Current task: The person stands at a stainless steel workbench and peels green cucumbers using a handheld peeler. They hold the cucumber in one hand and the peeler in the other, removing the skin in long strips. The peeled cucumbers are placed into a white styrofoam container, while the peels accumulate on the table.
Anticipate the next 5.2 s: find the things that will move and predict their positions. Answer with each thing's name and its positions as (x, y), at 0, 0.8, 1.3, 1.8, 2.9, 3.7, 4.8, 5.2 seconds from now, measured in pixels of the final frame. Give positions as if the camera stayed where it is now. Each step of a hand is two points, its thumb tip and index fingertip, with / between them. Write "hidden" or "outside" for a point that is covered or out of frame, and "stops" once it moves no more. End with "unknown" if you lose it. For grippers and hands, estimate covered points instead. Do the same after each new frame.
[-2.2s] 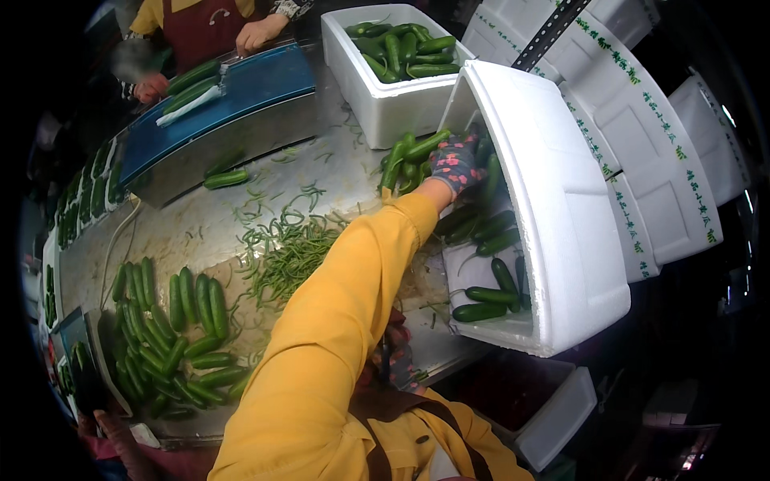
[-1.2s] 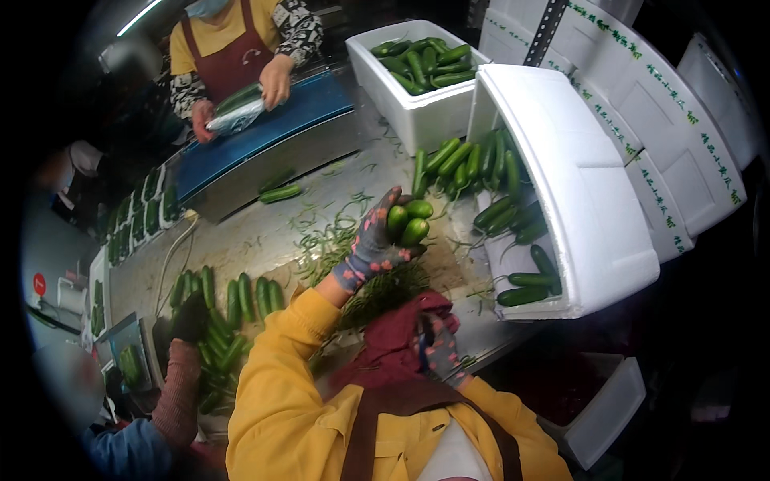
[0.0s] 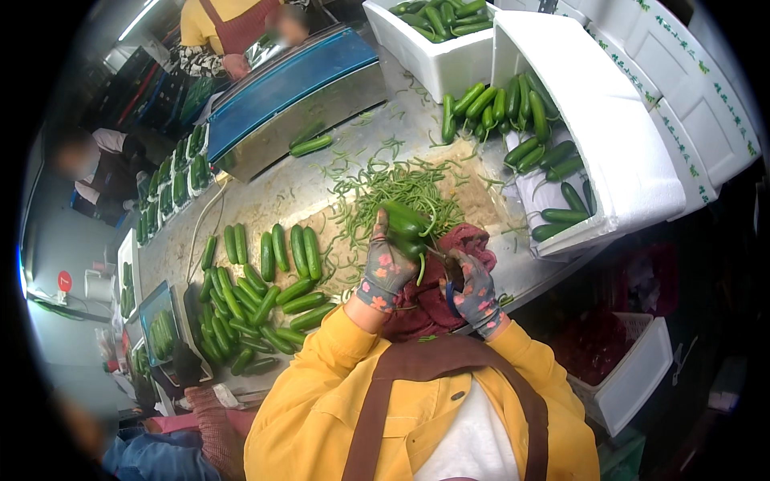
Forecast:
bunch of green cucumbers: (403, 227) (404, 224) (303, 233) (238, 239) stops
pair of green cucumbers: (526, 154) (526, 154) (526, 154) (526, 154) (439, 180) (435, 242) (423, 283) (421, 282)
blue-handled scissors: (450, 279) (458, 276) (453, 276) (464, 292) (468, 291) (473, 287) (449, 282) (452, 258)
left hand: (379, 211)/(404, 208) (375, 206)/(403, 203) (276, 228)/(300, 215) (417, 162)/(426, 158) (448, 202)/(450, 175) (433, 266)/(427, 221) (427, 288)/(425, 261) (425, 292)/(422, 270)
right hand: (445, 277)/(454, 254) (455, 275)/(461, 251) (454, 278)/(451, 264) (478, 277)/(455, 276) (471, 288)/(466, 268) (473, 274)/(469, 257) (445, 277)/(445, 249) (443, 252)/(443, 232)

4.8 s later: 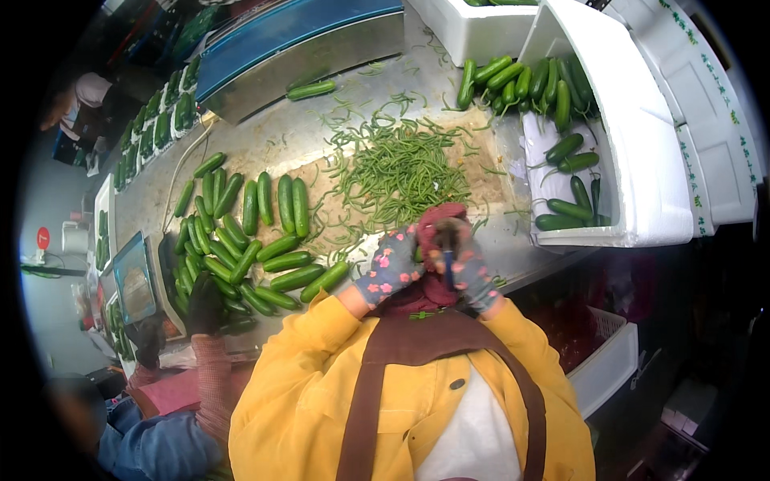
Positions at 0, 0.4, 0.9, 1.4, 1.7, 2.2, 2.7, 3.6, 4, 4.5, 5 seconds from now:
pair of green cucumbers: (417, 254) (416, 252) (389, 231) (386, 216) (407, 206) (443, 233) (440, 232) (440, 223) (419, 210) (420, 203) (425, 207)
blue-handled scissors: (448, 259) (450, 231) (492, 244) (455, 258) (470, 272) (475, 250) (481, 229) (475, 229) (486, 243) (464, 251) (465, 254)
dark red cloth: (433, 259) (427, 267) (430, 262) (430, 262) (430, 262) (430, 262) (437, 267) (445, 271) (443, 259) stops
left hand: (420, 259)/(421, 230) (418, 263)/(418, 240) (403, 246)/(394, 214) (359, 192)/(385, 180) (381, 184)/(395, 167) (411, 211)/(440, 199) (417, 208)/(427, 197) (424, 201)/(436, 201) (393, 185)/(407, 187) (389, 186)/(408, 184) (396, 190)/(414, 189)
right hand: (445, 253)/(447, 223) (442, 224)/(444, 203) (483, 244)/(475, 230) (447, 264)/(457, 235) (459, 277)/(465, 248) (474, 255)/(473, 227) (479, 223)/(476, 204) (472, 235)/(477, 207) (478, 245)/(483, 222) (459, 264)/(461, 238) (456, 261)/(460, 237)

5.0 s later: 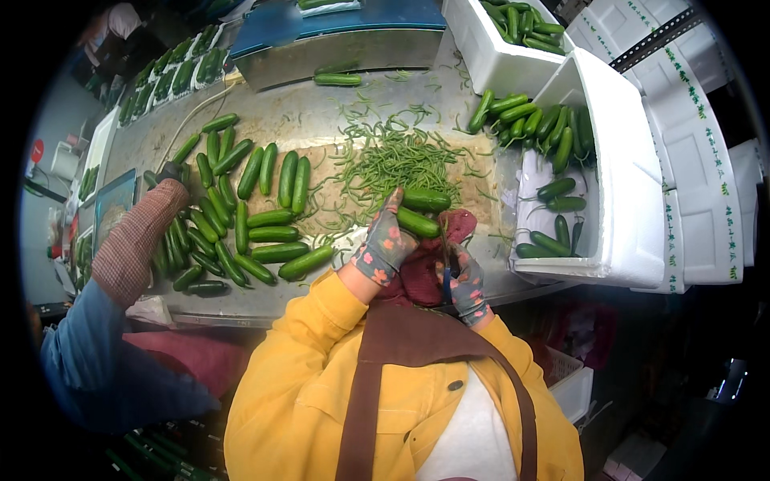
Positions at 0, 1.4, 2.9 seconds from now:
pair of green cucumbers: (421, 212) (431, 243) (385, 210)
blue-handled scissors: (446, 265) (473, 231) (465, 253)
dark red cloth: (423, 267) (423, 272) (405, 259)
left hand: (398, 190)/(413, 193) (425, 225)/(429, 216) (354, 189)/(364, 186)
right hand: (438, 269)/(445, 248) (475, 232)/(465, 217) (464, 245)/(450, 242)

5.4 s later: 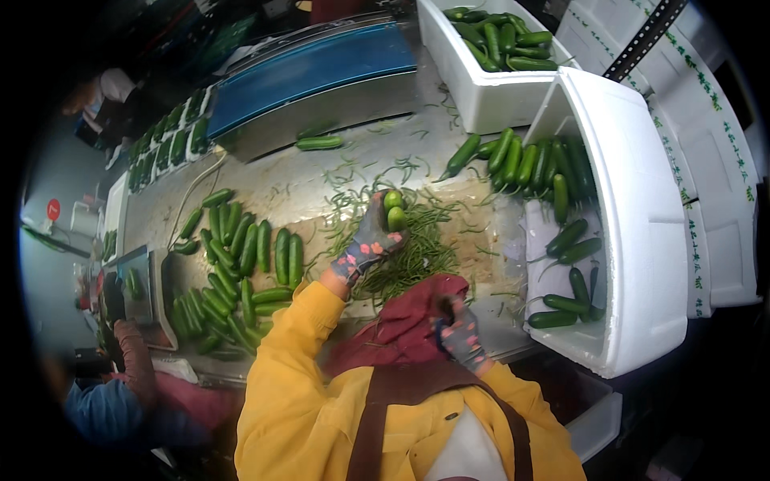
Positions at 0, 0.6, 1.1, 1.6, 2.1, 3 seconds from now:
pair of green cucumbers: (395, 210) (431, 326) (399, 278) (400, 277) (364, 251) (386, 262)
blue-handled scissors: (443, 317) (455, 282) (417, 328) (470, 280) (456, 322) (442, 307)
dark red cloth: (403, 325) (436, 302) (415, 345) stops
left hand: (407, 237)/(397, 194) (423, 335)/(427, 303) (398, 286)/(393, 258) (402, 279)/(398, 248) (345, 239)/(361, 220) (350, 250)/(381, 240)
right hand: (436, 322)/(440, 301) (445, 284)/(450, 272) (420, 337)/(418, 311) (461, 295)/(475, 273) (450, 321)/(457, 296) (437, 317)/(443, 294)

